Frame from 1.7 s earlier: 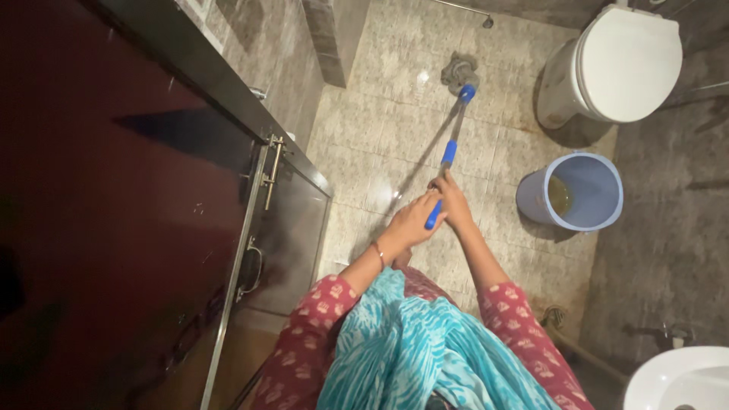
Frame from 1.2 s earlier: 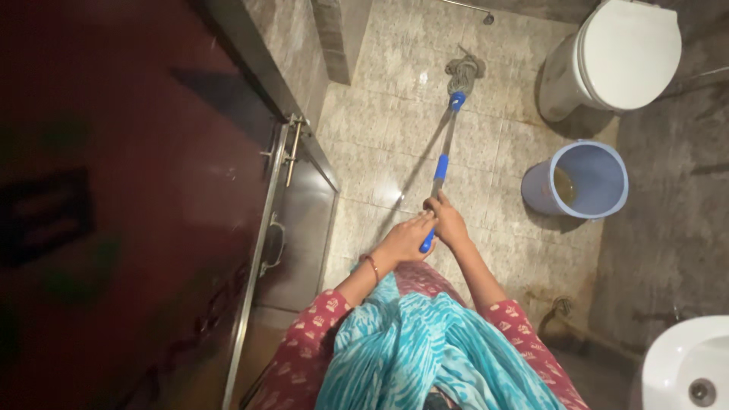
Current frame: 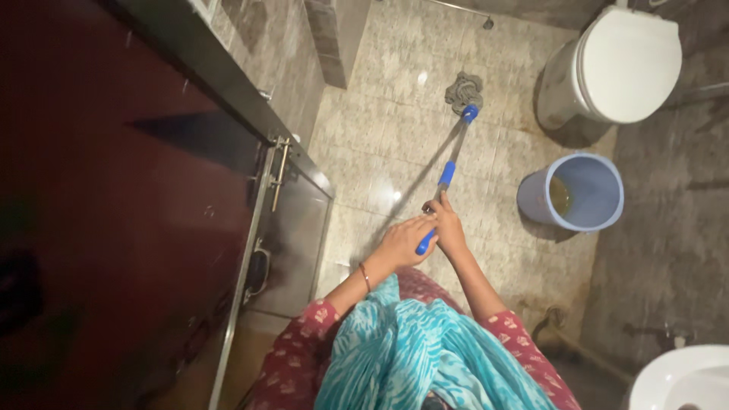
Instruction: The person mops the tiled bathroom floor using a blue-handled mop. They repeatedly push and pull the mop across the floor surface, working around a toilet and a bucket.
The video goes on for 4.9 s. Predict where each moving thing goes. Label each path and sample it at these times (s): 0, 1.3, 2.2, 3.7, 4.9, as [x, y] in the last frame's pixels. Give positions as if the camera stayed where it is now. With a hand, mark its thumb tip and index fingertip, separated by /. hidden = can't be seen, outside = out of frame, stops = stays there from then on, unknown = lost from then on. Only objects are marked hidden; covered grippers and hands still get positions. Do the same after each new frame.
blue-handled string mop: [448, 173] [441, 244] [474, 158] [398, 195] [430, 235]
left hand: [436, 239]/[435, 222] [437, 324]/[438, 306] [458, 218]/[457, 197] [391, 266]/[394, 257] [432, 324]/[423, 319]
right hand: [429, 217]/[427, 209] [425, 288]/[422, 275] [452, 197]/[450, 186] [380, 239]/[384, 232] [418, 280]/[415, 265]

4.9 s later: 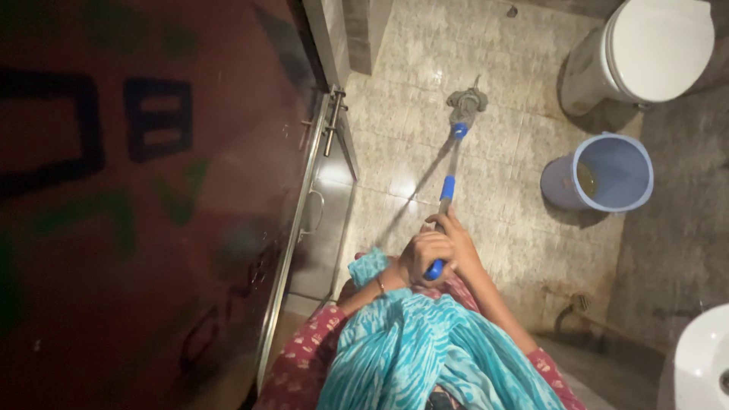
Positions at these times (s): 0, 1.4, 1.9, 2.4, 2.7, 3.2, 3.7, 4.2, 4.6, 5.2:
blue-handled string mop: [448, 188] [467, 144] [468, 204] [469, 176] [474, 139] [477, 137] [479, 207] [478, 211] [484, 162] [489, 154]
left hand: [451, 266]/[442, 262] [468, 220]/[464, 208] [487, 292]/[489, 280] [480, 261]/[477, 255] [478, 211]/[477, 206] [479, 204]/[477, 202] [485, 285]/[477, 281] [489, 290]/[477, 288] [487, 237]/[481, 234] [485, 221]/[480, 218]
right hand: [436, 236]/[433, 222] [453, 195]/[455, 172] [451, 263]/[457, 253] [452, 235]/[453, 227] [454, 198]/[454, 189] [455, 196]/[454, 186] [455, 263]/[457, 245] [455, 264]/[455, 255] [465, 219]/[463, 207] [463, 207]/[464, 197]

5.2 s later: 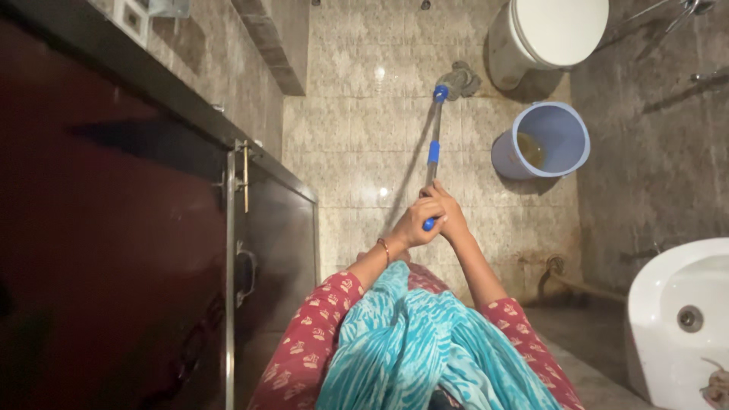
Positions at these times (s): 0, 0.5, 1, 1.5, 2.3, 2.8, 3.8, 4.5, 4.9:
blue-handled string mop: [434, 153] [438, 219] [443, 189] [442, 126] [379, 209] [375, 178] [399, 177] [407, 229] [409, 209]
left hand: [445, 219]/[439, 217] [463, 303]/[458, 300] [463, 273]/[458, 270] [453, 185]/[452, 183] [408, 285]/[400, 284] [401, 245]/[396, 248] [422, 250]/[417, 250] [440, 312]/[435, 310] [437, 273]/[434, 271]
right hand: [423, 208]/[422, 199] [436, 277]/[432, 265] [436, 250]/[433, 241] [432, 178]/[431, 171] [385, 268]/[378, 260] [381, 234]/[375, 227] [402, 233]/[398, 226] [408, 286]/[406, 281] [409, 255]/[410, 250]

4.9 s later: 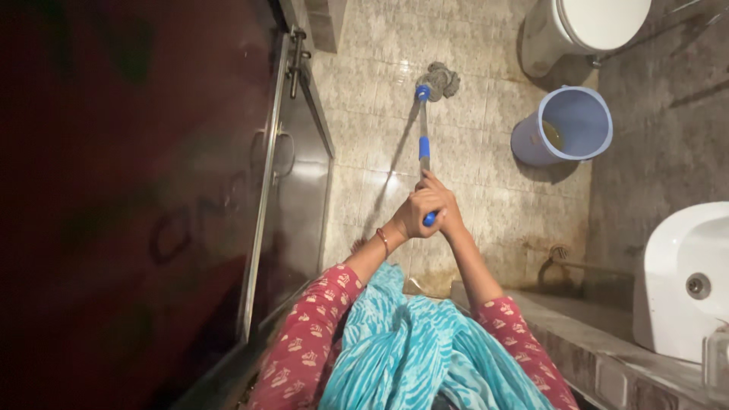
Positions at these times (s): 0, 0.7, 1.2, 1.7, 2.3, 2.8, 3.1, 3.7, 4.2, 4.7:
blue-handled string mop: [424, 148] [436, 216] [433, 208] [434, 192] [434, 212] [431, 217] [434, 182] [422, 196] [419, 224] [412, 194]
left hand: [443, 212]/[439, 211] [461, 302]/[454, 297] [453, 282]/[447, 281] [448, 264]/[443, 262] [452, 293]/[442, 291] [454, 303]/[448, 299] [458, 256]/[454, 253] [438, 262]/[432, 263] [439, 303]/[433, 302] [435, 267]/[428, 266]
right hand: [416, 196]/[418, 192] [432, 276]/[430, 267] [425, 260]/[421, 253] [424, 243]/[421, 235] [425, 271]/[421, 263] [423, 275]/[419, 272] [426, 234]/[426, 233] [417, 256]/[412, 243] [417, 281]/[409, 273] [409, 249]/[406, 243]

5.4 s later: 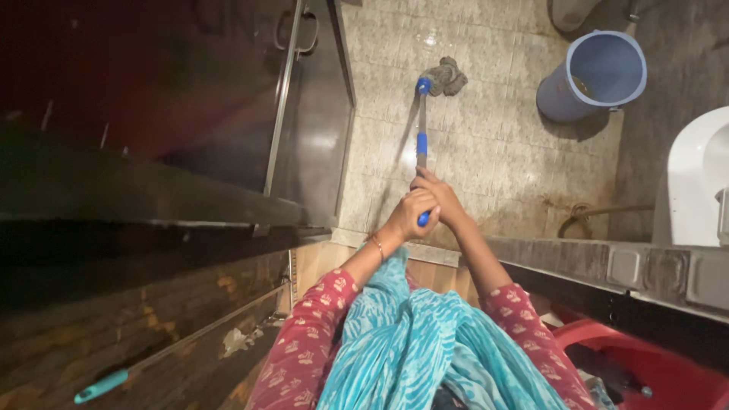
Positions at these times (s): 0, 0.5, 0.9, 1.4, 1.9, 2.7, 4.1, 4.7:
blue-handled string mop: [421, 143] [429, 193] [427, 182] [443, 134] [434, 155] [431, 165] [439, 151] [445, 143]
left hand: [438, 209]/[431, 210] [446, 283]/[442, 279] [444, 273]/[439, 268] [457, 212]/[452, 204] [447, 247]/[448, 235] [445, 254]/[440, 250] [460, 228]/[460, 218] [451, 227]/[461, 201]
right hand: [417, 196]/[414, 188] [422, 254]/[419, 242] [418, 238]/[421, 233] [437, 189]/[435, 181] [425, 222]/[425, 207] [423, 224]/[423, 218] [432, 216]/[430, 204] [439, 204]/[444, 181]

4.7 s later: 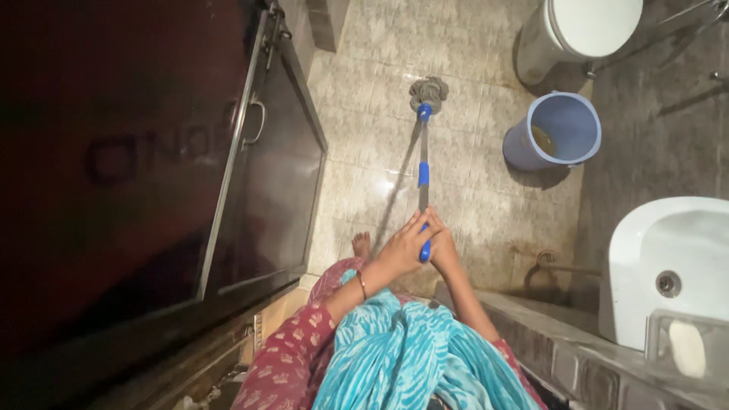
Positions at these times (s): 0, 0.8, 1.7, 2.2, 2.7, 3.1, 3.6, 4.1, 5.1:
blue-handled string mop: [424, 174] [420, 142] [438, 49] [443, 40] [428, 68] [433, 46] outside outside [386, 76]
left hand: [431, 251]/[439, 226] [428, 219]/[434, 192] [438, 110]/[441, 86] [439, 100]/[445, 74] [430, 132]/[435, 110] [432, 105]/[437, 82] [449, 16]/outside [443, 11]/outside [401, 145]/[398, 134]
right hand: [419, 232]/[423, 210] [420, 204]/[426, 185] [429, 106]/[433, 88] [431, 97]/[435, 80] [417, 124]/[422, 110] [422, 100]/[428, 86] [439, 23]/[439, 14] [435, 33]/[438, 18] [387, 137]/[384, 127]

